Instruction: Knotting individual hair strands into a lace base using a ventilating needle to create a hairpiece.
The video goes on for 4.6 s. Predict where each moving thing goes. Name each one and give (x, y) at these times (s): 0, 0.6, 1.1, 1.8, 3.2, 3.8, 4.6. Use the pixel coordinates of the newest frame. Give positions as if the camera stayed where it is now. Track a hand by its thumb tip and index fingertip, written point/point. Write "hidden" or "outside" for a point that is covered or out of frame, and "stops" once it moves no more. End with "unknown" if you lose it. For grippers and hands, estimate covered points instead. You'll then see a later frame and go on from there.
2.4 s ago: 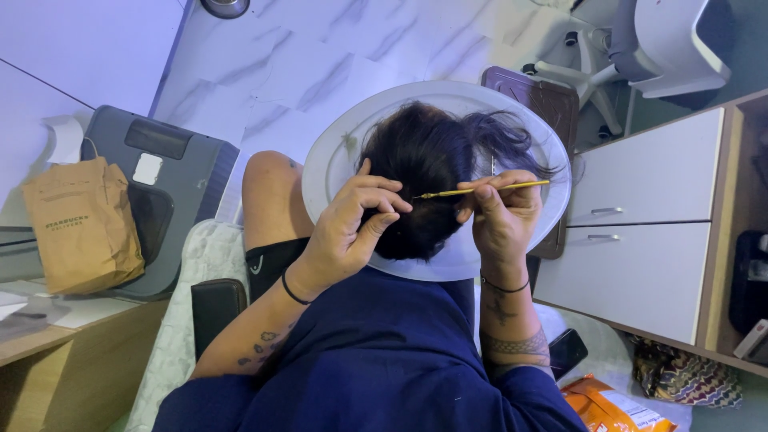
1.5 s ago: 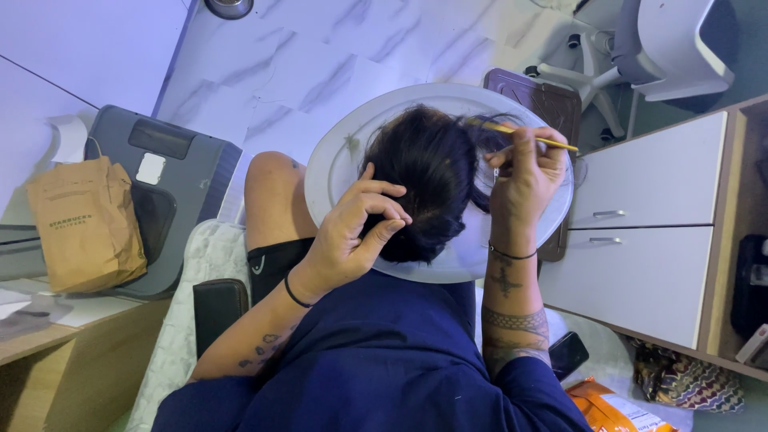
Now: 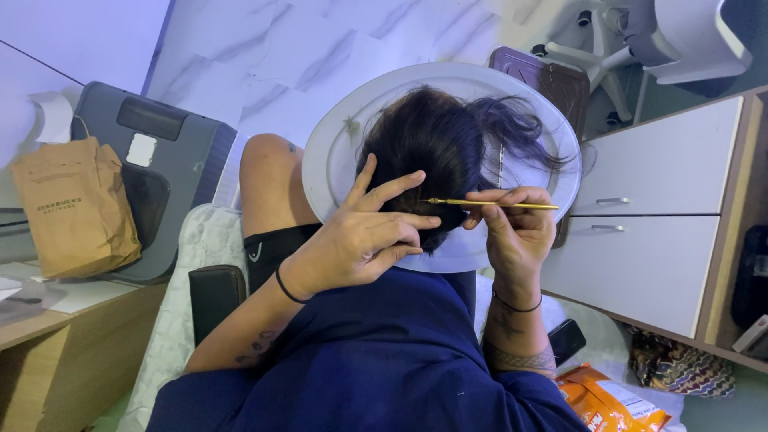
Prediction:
gold ventilating needle: (492, 204) (477, 194) (477, 195) (488, 196) (488, 203) (491, 189) (499, 206)
left hand: (425, 247)/(417, 247) (426, 253)/(417, 250) (403, 198)/(395, 197) (401, 205)/(398, 209) (381, 199)/(381, 204) (394, 219)/(391, 220) (383, 218)/(381, 222)
right hand: (489, 208)/(509, 202) (482, 193)/(494, 186) (477, 198)/(490, 187) (488, 198)/(506, 190) (488, 204)/(506, 201) (497, 185)/(510, 186) (485, 198)/(501, 223)

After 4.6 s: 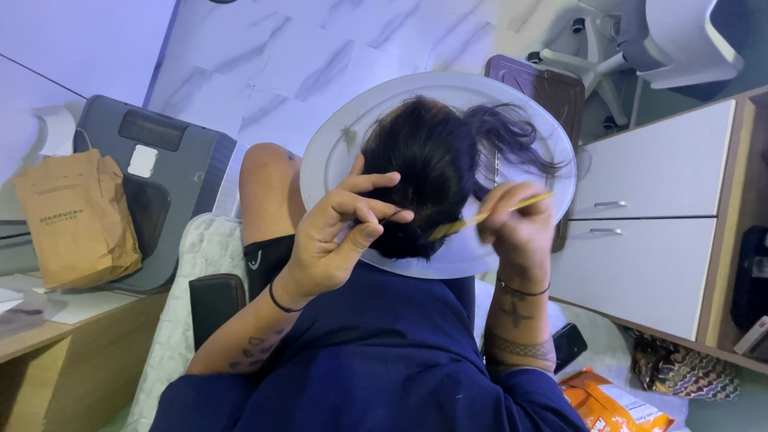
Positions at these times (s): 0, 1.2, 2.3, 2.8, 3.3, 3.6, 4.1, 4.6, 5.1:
gold ventilating needle: (494, 212) (517, 205) (606, 199) (554, 175) (531, 172) (554, 265) (553, 229) (490, 310) (489, 274)
silver metal comb: (494, 163) (498, 183) hidden hidden hidden (441, 173) (446, 196) (449, 215) (613, 162)
left hand: (378, 225)/(377, 229) (425, 256)/(414, 256) (410, 264)/(406, 269) (411, 265)/(410, 266) (411, 267)/(409, 269) (416, 266)/(409, 266) (415, 264)/(408, 266) (373, 260)/(365, 258) (388, 255)/(385, 256)
right hand: (480, 205)/(497, 229) (499, 225)/(520, 204) (637, 140)/(639, 130) (587, 118)/(559, 112) (555, 114)/(526, 123) (516, 193)/(514, 201) (576, 162)/(566, 159) (482, 250)/(487, 251) (585, 224)/(595, 223)

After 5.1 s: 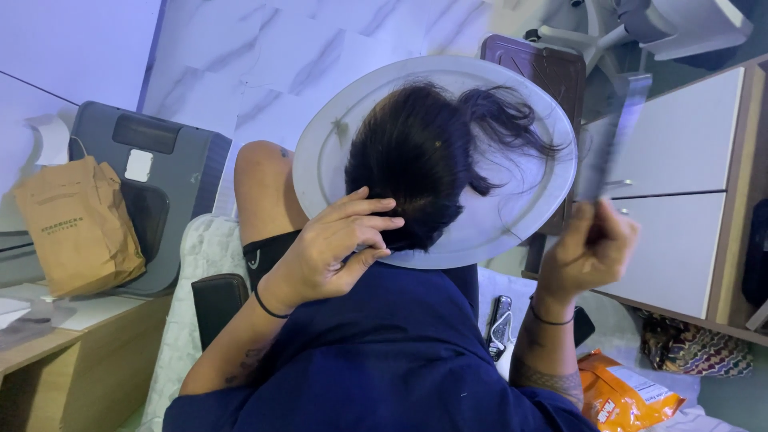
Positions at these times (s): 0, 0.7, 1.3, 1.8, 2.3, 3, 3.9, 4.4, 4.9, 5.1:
gold ventilating needle: (492, 260) (490, 219) (559, 257) (495, 254) (529, 248) (572, 227) (638, 178) (603, 166) (507, 199) (489, 206)
silver metal comb: (614, 138) (488, 175) (485, 188) stops
left hand: (387, 248)/(383, 249) (353, 214)/(348, 215) (409, 239)/(412, 239) (423, 243)/(423, 228) (388, 224)/(399, 169) (397, 237)/(409, 192) (494, 194)/(498, 149) (466, 174)/(468, 174) (429, 187)/(429, 146) (405, 154)/(408, 118)
right hand: (589, 205)/(599, 202) (489, 208)/(499, 194) (495, 230)/(496, 214) (432, 251)/(436, 230) (474, 214)/(471, 207) (512, 190)/(516, 208) (537, 155)/(548, 169) (514, 165)/(510, 131) (500, 174)/(506, 182) (475, 211)/(479, 204)

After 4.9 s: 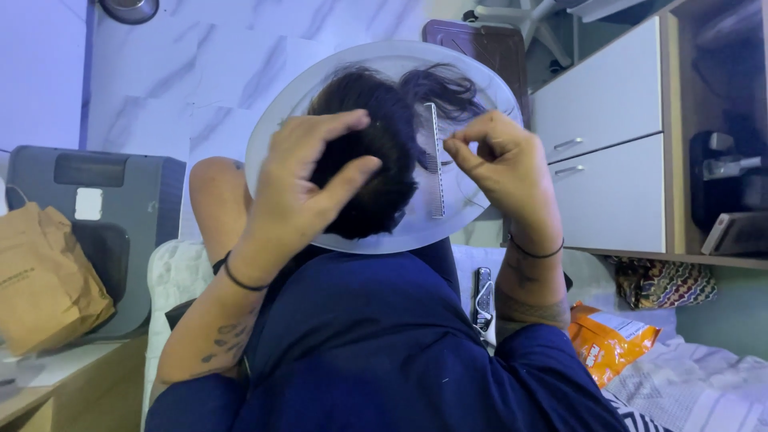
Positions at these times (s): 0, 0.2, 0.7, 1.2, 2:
gold ventilating needle: (461, 169) (449, 180) (414, 104) (434, 153) (549, 121)
silver metal comb: (434, 160) (434, 160) (434, 160) (442, 146) (533, 113)
left hand: (372, 162)/(365, 121) (342, 133)/(339, 97) (393, 140)/(396, 100) (363, 112)/(375, 81) (461, 118)/(457, 130)
right hand: (448, 144)/(454, 150) (436, 187)/(439, 181) (416, 126)/(422, 127) (429, 164)/(449, 145) (525, 125)/(531, 122)

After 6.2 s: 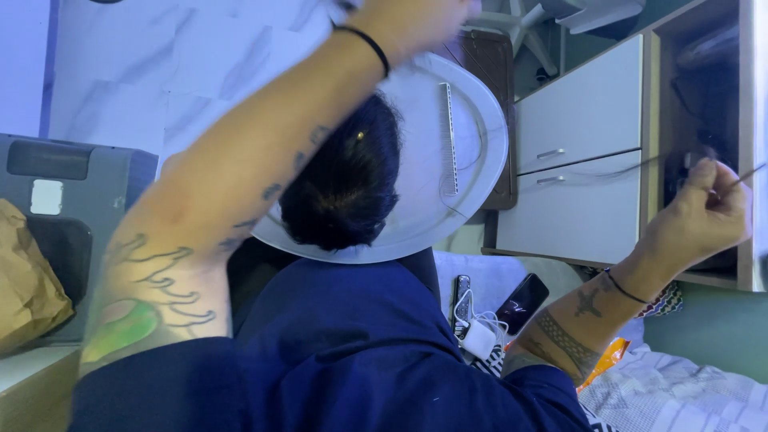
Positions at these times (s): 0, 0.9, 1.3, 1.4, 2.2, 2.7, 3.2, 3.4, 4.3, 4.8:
gold ventilating needle: (742, 179) (583, 81) (468, 53) (436, 45) (410, 114) (417, 55) (392, 129) (387, 106) (466, 88) (440, 174)
thin lock of dark hair: (630, 168) (461, 72) (365, 89) (378, 92) (362, 97) (353, 100) (358, 139) (347, 137) (300, 133) (295, 115)
left hand: (479, 28)/(470, 25) (364, 90)/(381, 111) (336, 92)/(356, 116) (351, 91)/(364, 119) (336, 117)/(348, 166) (338, 123)/(354, 109) (346, 143)/(360, 168) (340, 142)/(361, 146) (293, 139)/(291, 136) (295, 121)/(293, 116)
right hand: (708, 165)/(705, 164) (561, 58)/(554, 66) (444, 56)/(464, 45) (405, 72)/(473, 75) (360, 66)/(373, 59) (365, 87)/(394, 73) (357, 121)/(341, 72) (355, 121)/(341, 62) (464, 75)/(433, 77) (453, 156)/(409, 180)

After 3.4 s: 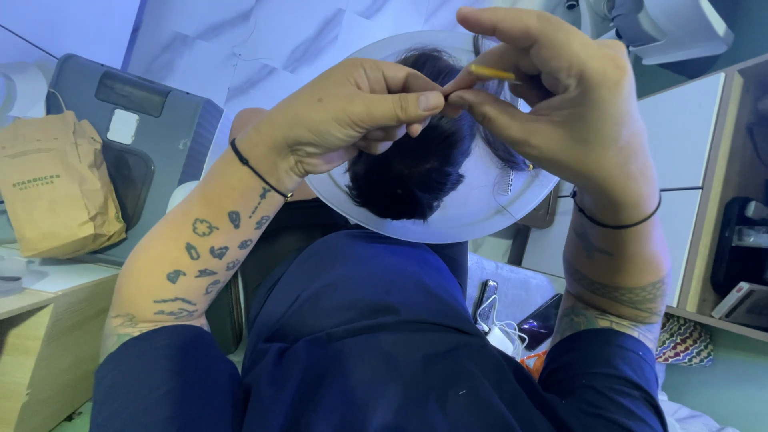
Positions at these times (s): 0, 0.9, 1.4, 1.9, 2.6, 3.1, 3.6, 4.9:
gold ventilating needle: (494, 74) (560, 78) (502, 166) (516, 158) (482, 161) (476, 162) (475, 166) (467, 150)
thin lock of dark hair: (445, 100) (391, 94) (379, 82) hidden hidden hidden hidden (375, 157)
left hand: (440, 102)/(452, 113) (382, 99)/(382, 95) (378, 87)/(376, 82) (388, 195)/(384, 195) (402, 203)/(400, 205) (401, 206)/(398, 206) (401, 206)/(399, 207) (374, 158)/(369, 156)
right hand: (455, 86)/(466, 21) (562, 65)/(528, 64) (520, 151)/(470, 167) (515, 160)/(505, 157) (473, 160)/(474, 151) (459, 163)/(472, 158) (457, 165)/(470, 161) (456, 152)/(467, 142)

